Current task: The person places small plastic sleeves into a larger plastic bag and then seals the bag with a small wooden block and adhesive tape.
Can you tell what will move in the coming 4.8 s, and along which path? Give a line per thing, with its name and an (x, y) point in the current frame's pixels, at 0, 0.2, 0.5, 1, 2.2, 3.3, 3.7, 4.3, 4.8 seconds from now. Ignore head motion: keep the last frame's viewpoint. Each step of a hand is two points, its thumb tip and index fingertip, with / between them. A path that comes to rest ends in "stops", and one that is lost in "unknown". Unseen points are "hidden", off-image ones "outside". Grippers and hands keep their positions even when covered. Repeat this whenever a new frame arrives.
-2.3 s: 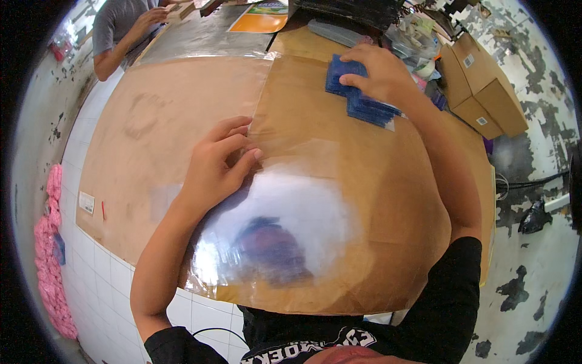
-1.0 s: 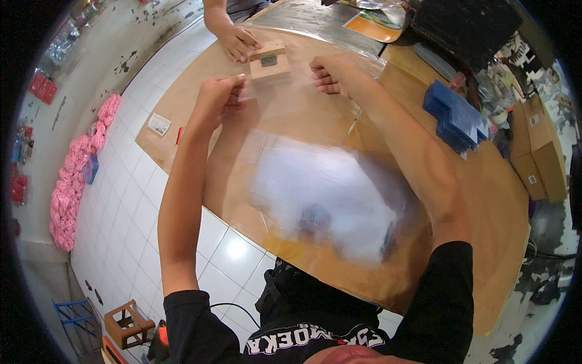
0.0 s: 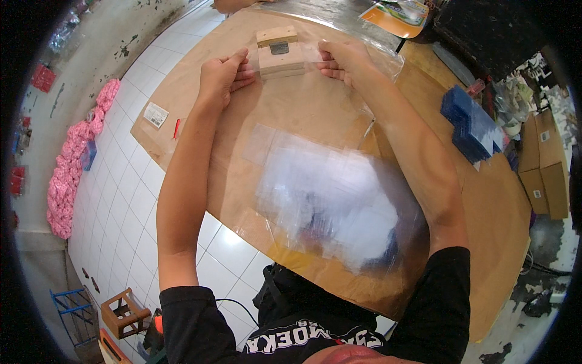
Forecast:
left hand: (245, 49)/(246, 61) (240, 48)/(242, 62) (238, 56)/(240, 64) (238, 57)/(238, 63) (232, 54)/(236, 62) (401, 162)/(399, 159) (399, 162)/(397, 161) (396, 161)/(393, 159) (394, 161)/(393, 160)
right hand: (319, 44)/(323, 51) (319, 42)/(322, 51) (321, 47)/(322, 53) (321, 48)/(323, 53) (327, 44)/(327, 51) (482, 148)/(486, 116) (481, 146)/(483, 134) (480, 136)/(482, 132) (483, 137)/(483, 134)

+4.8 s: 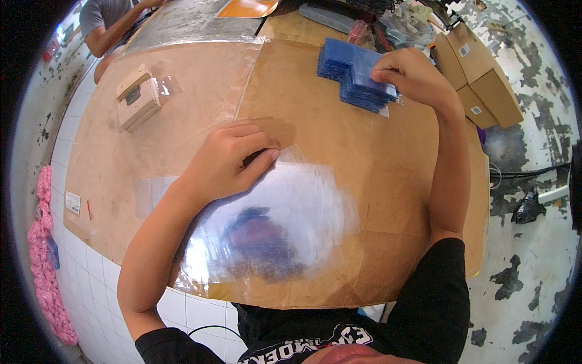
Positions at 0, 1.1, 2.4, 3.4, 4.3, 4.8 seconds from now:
clear plastic sleeve: hidden hidden hidden (258, 181) (243, 182) (240, 186)
left hand: (270, 154)/(269, 154) (271, 154)/(269, 155) (250, 202)/(250, 154) (256, 164)/(253, 162) (251, 151)/(258, 143) (249, 153)/(257, 140)
right hand: (378, 79)/(379, 75) (379, 71)/(381, 69) (299, 201)/(284, 160) (292, 173)/(290, 165) (277, 181)/(276, 158) (275, 180)/(280, 167)

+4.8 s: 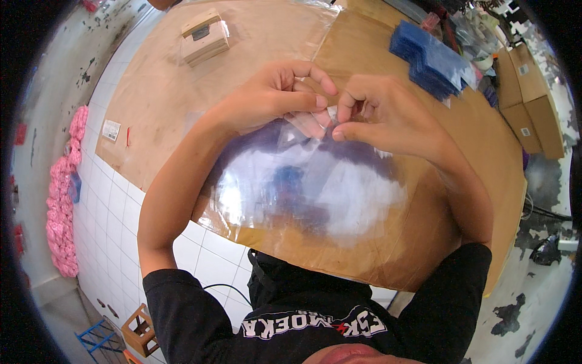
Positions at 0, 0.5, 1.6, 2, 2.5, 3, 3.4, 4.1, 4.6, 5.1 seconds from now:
clear plastic sleeve: (305, 132) (307, 129) (333, 131) (366, 93) (347, 111) (351, 89) (350, 71) (356, 55) (350, 44) (367, 46)
left hand: (322, 102)/(330, 93) (318, 102)/(331, 92) (308, 121)/(321, 108) (318, 118)/(335, 97) (339, 109)/(346, 108) (319, 73)/(332, 72) (290, 53)/(309, 42) (287, 47)/(293, 53) (266, 34)/(279, 40) (265, 32)/(286, 34)
right hand: (341, 134)/(349, 122) (342, 135)/(348, 121) (384, 172)/(385, 160) (408, 77)/(409, 75) (366, 87)/(366, 79) (385, 69)/(379, 70) (398, 47)/(392, 46) (417, 39)/(409, 45) (418, 40)/(409, 43) (444, 30)/(433, 29)

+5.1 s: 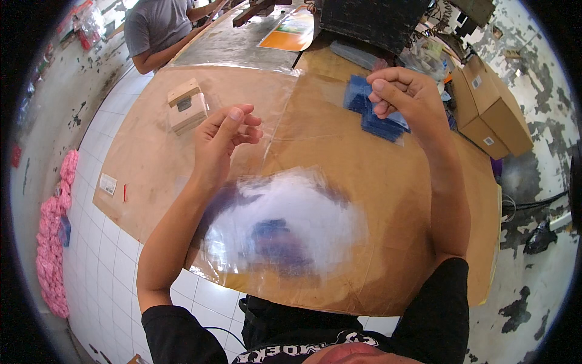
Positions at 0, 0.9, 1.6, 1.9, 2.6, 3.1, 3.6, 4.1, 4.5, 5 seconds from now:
clear plastic sleeve: (314, 113) (305, 125) (318, 133) (324, 132) (349, 130) (343, 123) (338, 126) (325, 125) (324, 121) (324, 117)
left hand: (234, 111)/(251, 109) (256, 126)/(257, 123) (230, 109)/(249, 116) (238, 111)/(255, 119) (211, 99)/(273, 105) (212, 99)/(274, 108) (223, 107)/(280, 114) (248, 117)/(262, 104) (262, 129)/(271, 122) (262, 129)/(270, 122)
right hand: (377, 82)/(370, 82) (351, 109)/(348, 110) (398, 131)/(391, 131) (403, 124)/(397, 127) (392, 89)/(385, 89) (393, 81)/(383, 81) (386, 81)/(376, 83) (384, 81)/(374, 84) (384, 81)/(373, 84) (388, 77)/(376, 78)

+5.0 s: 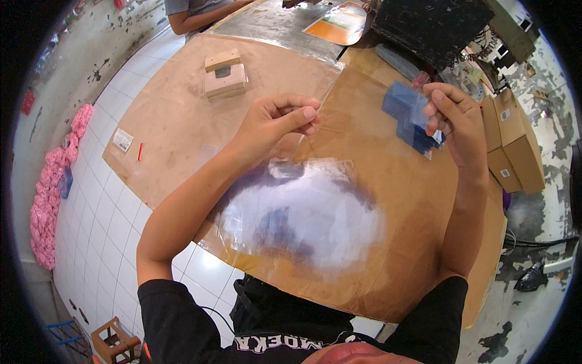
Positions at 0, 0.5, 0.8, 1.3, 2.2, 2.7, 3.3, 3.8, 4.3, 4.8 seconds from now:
clear plastic sleeve: (371, 115) (371, 116) (372, 116) (373, 119) (370, 121) (354, 130) (327, 124) (324, 128) (324, 127) (331, 131)
left hand: (307, 112)/(315, 107) (307, 108)/(316, 108) (308, 108)/(316, 110) (307, 106)/(315, 109) (311, 115)/(325, 109) (313, 117)/(318, 116) (291, 97)/(296, 96) (295, 101)/(299, 99) (296, 102)/(300, 101) (308, 114)/(312, 114)
right hand: (438, 92)/(425, 90) (439, 93)/(425, 90) (438, 93)/(424, 91) (438, 94)/(423, 92) (430, 99)/(418, 98) (409, 95)/(396, 108) (367, 118)/(350, 123) (350, 130)/(344, 135) (347, 131)/(341, 133) (353, 127)/(343, 130)

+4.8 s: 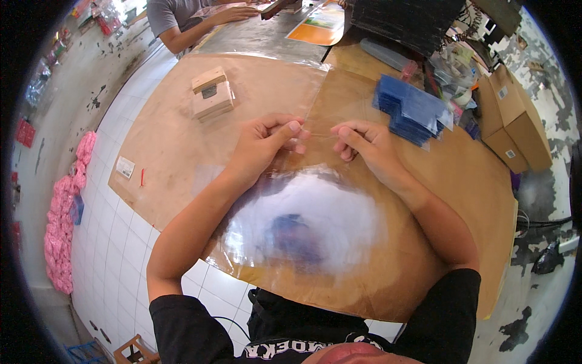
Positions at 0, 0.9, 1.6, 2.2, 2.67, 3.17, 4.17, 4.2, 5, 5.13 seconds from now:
clear plastic sleeve: (320, 136) (324, 134) (320, 135) (321, 137) (321, 131) (322, 128) (314, 128) (314, 128) (324, 124) (324, 125)
left hand: (294, 123)/(300, 122) (296, 122)/(302, 123) (286, 113)/(294, 116) (289, 116)/(296, 120) (285, 114)/(290, 118) (285, 114)/(289, 119) (245, 98)/(278, 109) (242, 98)/(277, 108) (290, 120)/(294, 124) (291, 121)/(295, 125)
right hand: (342, 130)/(333, 134) (351, 128)/(341, 131) (353, 122)/(343, 127) (350, 125)/(340, 129) (355, 122)/(342, 128) (362, 117)/(345, 123) (360, 116)/(346, 120) stops

